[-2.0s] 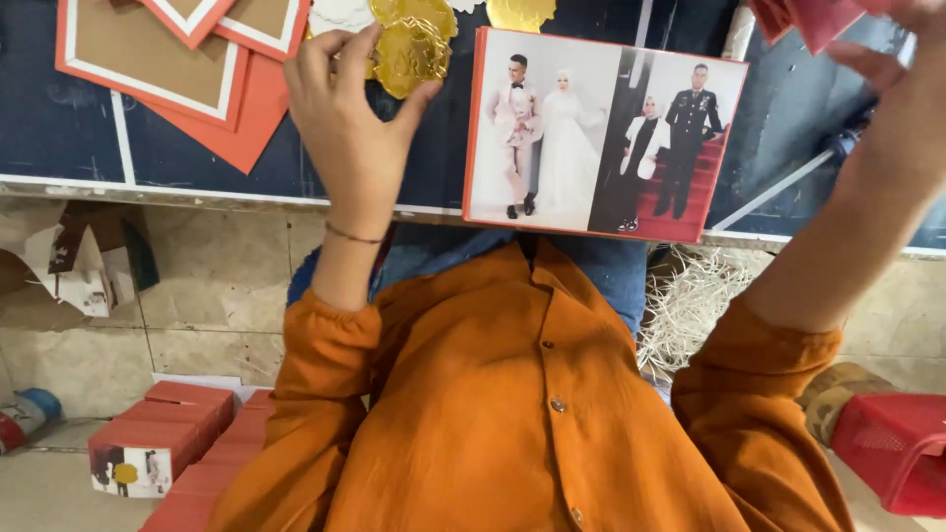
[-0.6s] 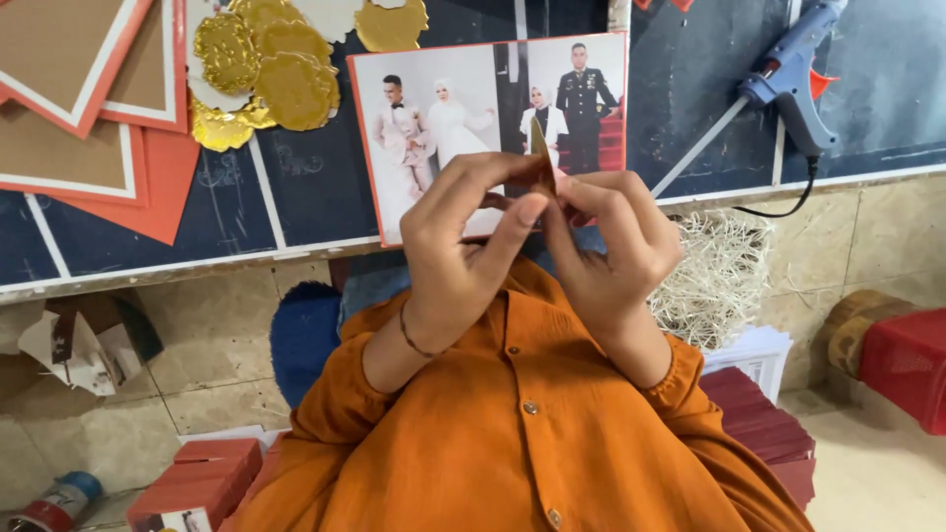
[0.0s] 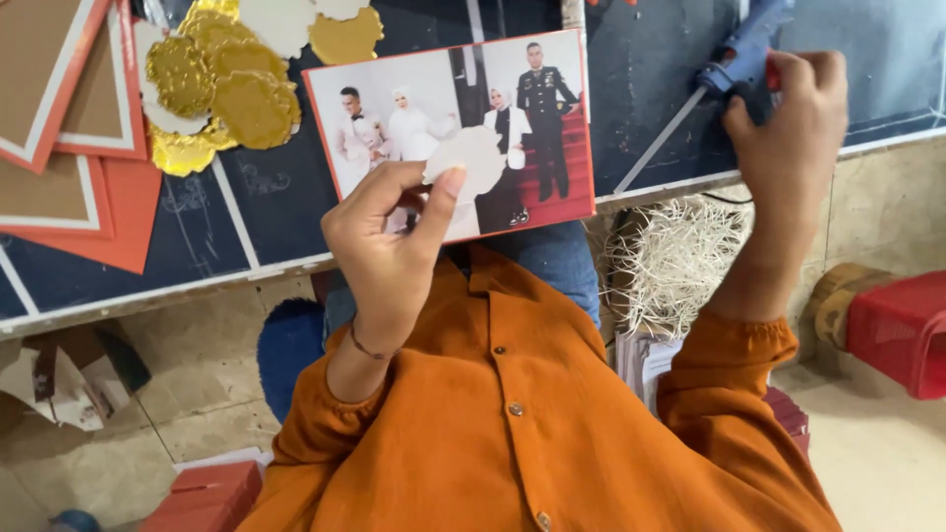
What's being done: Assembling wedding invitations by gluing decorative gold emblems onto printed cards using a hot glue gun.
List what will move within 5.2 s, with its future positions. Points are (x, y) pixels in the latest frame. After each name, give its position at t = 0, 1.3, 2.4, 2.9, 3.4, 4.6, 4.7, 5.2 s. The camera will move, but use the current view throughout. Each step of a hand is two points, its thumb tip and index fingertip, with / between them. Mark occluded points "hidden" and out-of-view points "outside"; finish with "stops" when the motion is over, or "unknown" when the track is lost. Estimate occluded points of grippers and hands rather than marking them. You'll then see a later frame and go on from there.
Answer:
blue hot glue gun: (751, 50) (600, 241) (608, 235) (729, 43) (714, 55) stops
gold emblem with white back: (467, 161) (455, 177) (439, 169) (432, 151) (435, 157) (468, 146) stops
left hand: (453, 174)/(448, 186) (443, 194)/(436, 201) (427, 188)/(422, 189) (412, 175)/(393, 158) (428, 184)/(434, 190) (438, 155)/(420, 179) stops
right hand: (745, 103)/(777, 57) (560, 252)/(603, 241) (574, 233)/(618, 233) (718, 98)/(755, 52) (468, 175)/(486, 168) (495, 152)/(513, 163) stops

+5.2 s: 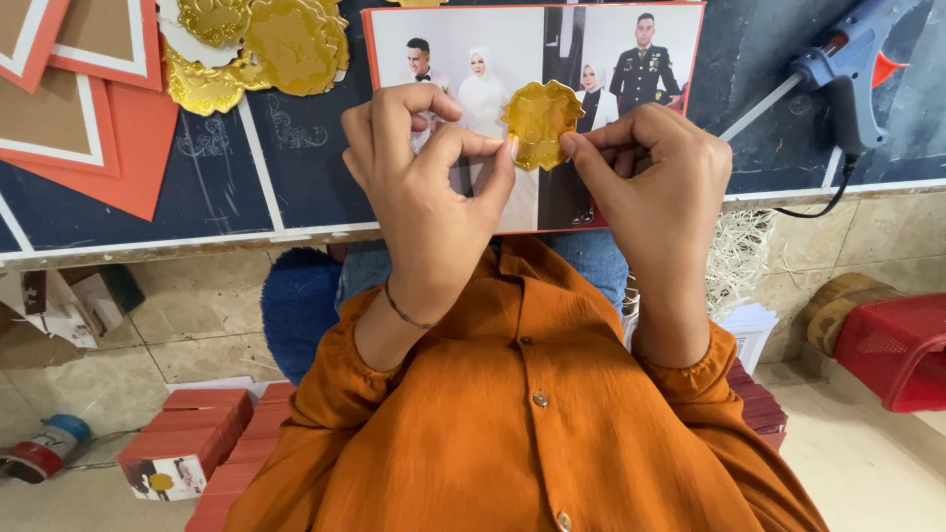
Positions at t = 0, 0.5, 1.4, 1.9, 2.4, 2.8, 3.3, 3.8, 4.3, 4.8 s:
gold emblem with white back: (542, 124) (540, 124) hidden hidden (572, 120) (627, 84) (573, 121) (585, 146) (550, 114) hidden
gold emblem with white back: (296, 47) (296, 47) (296, 47) (296, 47) (296, 47) (290, 46) (287, 49) (270, 68) (282, 60) (291, 54)
red-bordered wedding photo card: (532, 118) (532, 118) (532, 118) (532, 118) (563, 118) (612, 76) (566, 123) (578, 143) (545, 108) hidden
left hand: (511, 130)/(488, 159) (511, 132)/(480, 162) (685, 133)/outside (670, 128)/outside outside (307, 43)/(255, 33) (309, 48)/(245, 8) (398, 156)/(413, 158) (331, 127)/(325, 106) (318, 70)/(258, 44)
right hand: (567, 133)/(588, 158) (566, 137)/(597, 144) (769, 118)/(780, 98) (647, 135)/(692, 114) (671, 142)/(683, 145) (740, 93)/(738, 109) (693, 119)/(712, 89) (724, 122)/(720, 118) (707, 96)/(711, 94) outside

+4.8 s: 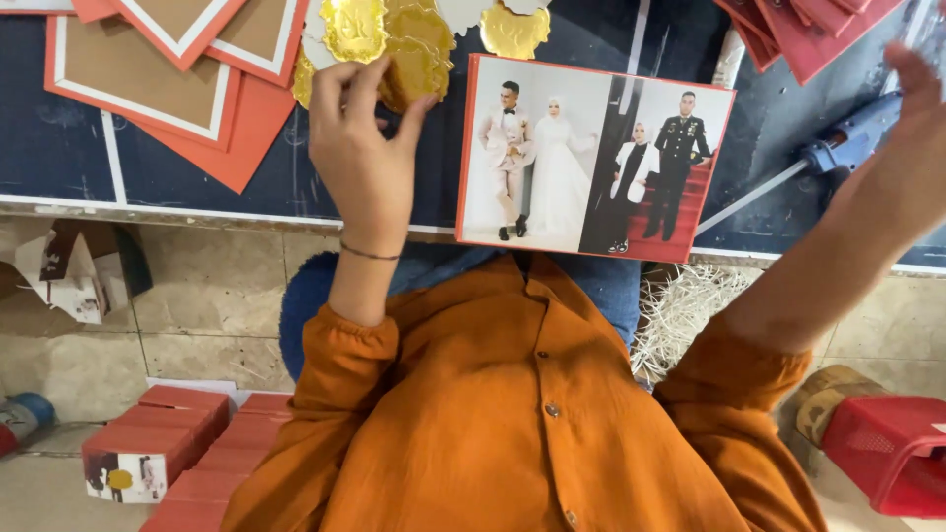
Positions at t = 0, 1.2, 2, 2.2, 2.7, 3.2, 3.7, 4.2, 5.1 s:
blue hot glue gun: (857, 140) (936, 161) (693, 278) (696, 278) (683, 278) (708, 279) (693, 267) (891, 144) (891, 144)
gold emblem with white back: (411, 71) (423, 85) (567, 203) (569, 204) (562, 196) (560, 204) (559, 188) (573, 178) (617, 161)
left hand: (425, 88)/(387, 59) (453, 119)/(429, 123) (552, 216)/(519, 209) (556, 224)/(526, 219) (544, 218)/(514, 213) (547, 223)/(515, 216) (539, 209)/(507, 199) (545, 183)/(537, 179) (587, 159)/(573, 167)
right hand: (894, 53)/(943, 66) (896, 205)/(937, 160) (673, 307)/(668, 277) (675, 301)/(673, 275) (655, 304)/(677, 282) (675, 308)/(701, 282) (661, 286)/(689, 272) (886, 192)/outside (647, 176)/(639, 181)

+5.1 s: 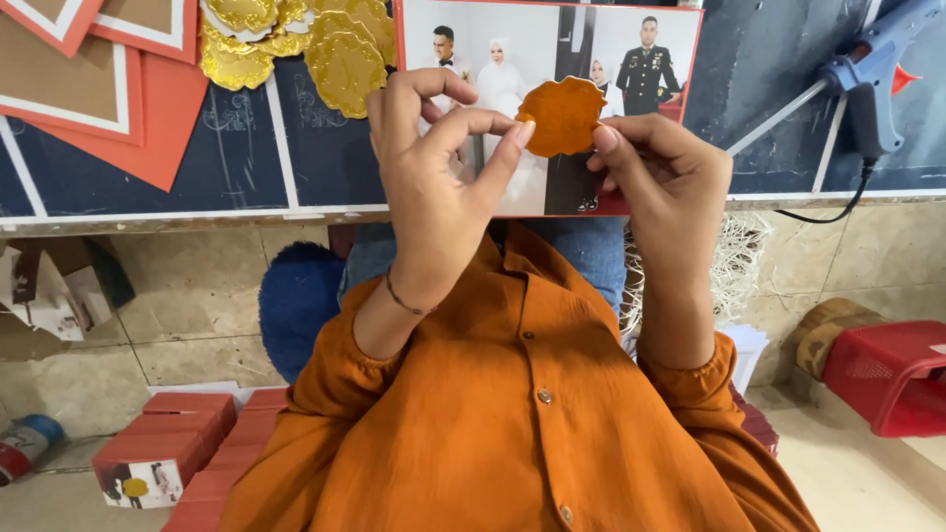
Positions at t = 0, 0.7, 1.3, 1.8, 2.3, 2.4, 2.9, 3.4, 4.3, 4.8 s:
blue hot glue gun: (872, 66) (872, 66) (872, 66) (872, 66) (872, 66) (872, 66) (872, 66) (872, 66) (872, 66) (930, 66)
gold emblem with white back: (347, 74) (347, 74) (347, 74) (347, 74) (347, 74) (347, 74) (347, 74) (342, 68) (301, 89) (528, 123)
red-bordered wedding photo card: (545, 111) (545, 111) (545, 111) (545, 111) (545, 111) (545, 111) (545, 111) (572, 111) hidden hidden
left hand: (525, 119)/(513, 130) (522, 110)/(510, 127) (519, 107)/(508, 128) (519, 110)/(504, 130) (703, 30)/outside (677, 130)/outside (694, 128)/outside (350, 72)/(318, 56) (281, 113)/(286, 114) (507, 149)/(491, 138)
right hand: (600, 130)/(593, 137) (587, 131)/(594, 140) (583, 134)/(597, 147) (584, 135)/(594, 149) (685, 98)/(682, 75) (727, 93)/(733, 81) (650, 146)/(694, 128) (674, 142)/(681, 144) outside (862, 134)/(913, 97)

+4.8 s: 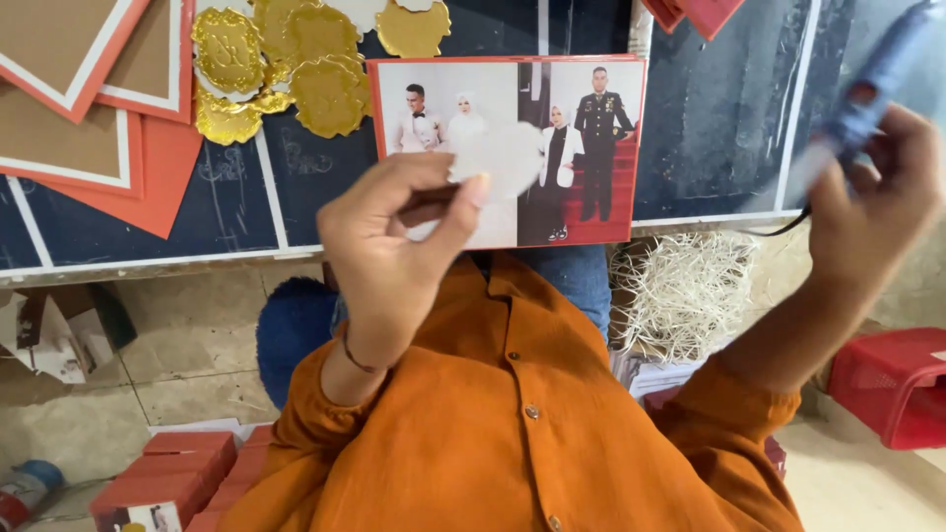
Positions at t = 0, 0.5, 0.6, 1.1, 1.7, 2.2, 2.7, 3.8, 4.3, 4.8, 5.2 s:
blue hot glue gun: (869, 92) (678, 266) (678, 266) (653, 273) (660, 260) (828, 89) (793, 94) stops
gold emblem with white back: (498, 161) (530, 182) (529, 185) (503, 169) (498, 173) (506, 144) (525, 151) (533, 154) (526, 158) stops
left hand: (480, 185)/(465, 176) (508, 201)/(501, 200) (508, 203)/(503, 200) (481, 193)/(472, 178) (479, 199)/(464, 185) (478, 164)/(478, 165) (505, 169)/(489, 176) (503, 150)/(485, 166) (503, 154)/(484, 168) (500, 155)/(476, 177) (504, 163)/(463, 184)
right hand: (820, 153)/(861, 119) (628, 272)/(651, 259) (626, 270)/(649, 258) (606, 274)/(650, 287) (606, 263)/(656, 274) (807, 130)/(827, 129) (524, 208)/(573, 176) (555, 160)/(565, 165) (547, 165)/(563, 174) (545, 164)/(564, 177) (547, 165)/(569, 152)

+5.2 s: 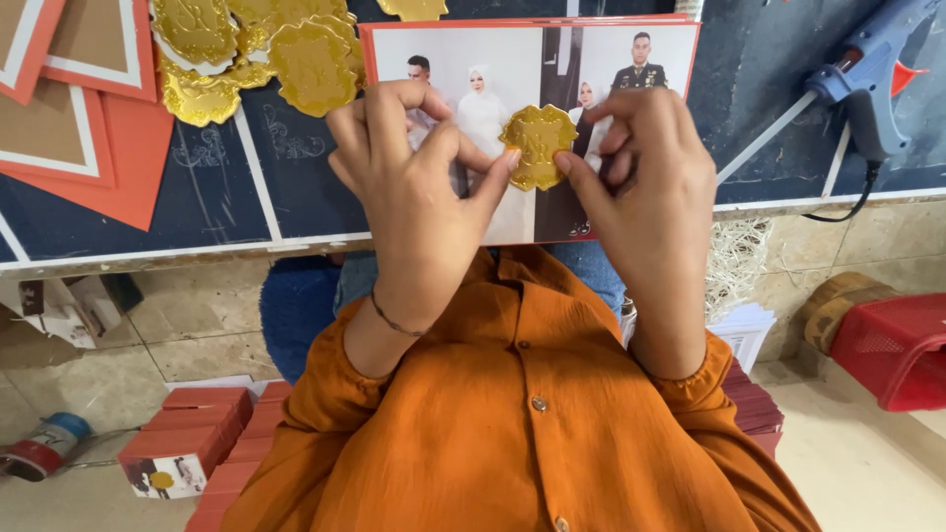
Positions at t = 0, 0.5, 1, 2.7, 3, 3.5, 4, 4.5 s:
blue hot glue gun: (868, 68) (868, 68) (868, 68) (868, 68) (868, 68) (868, 68) (868, 68) (808, 195)
gold emblem with white back: (315, 66) (315, 66) (315, 66) (297, 122) (456, 180) (558, 155) (559, 174) (553, 186)
right hand: (567, 152)/(594, 140) (713, 148)/(718, 160) (705, 155)/(717, 148) outside (538, 150)/(542, 121) (579, 154)/(582, 170) (843, 116)/(892, 52) (760, 228)/(803, 170)

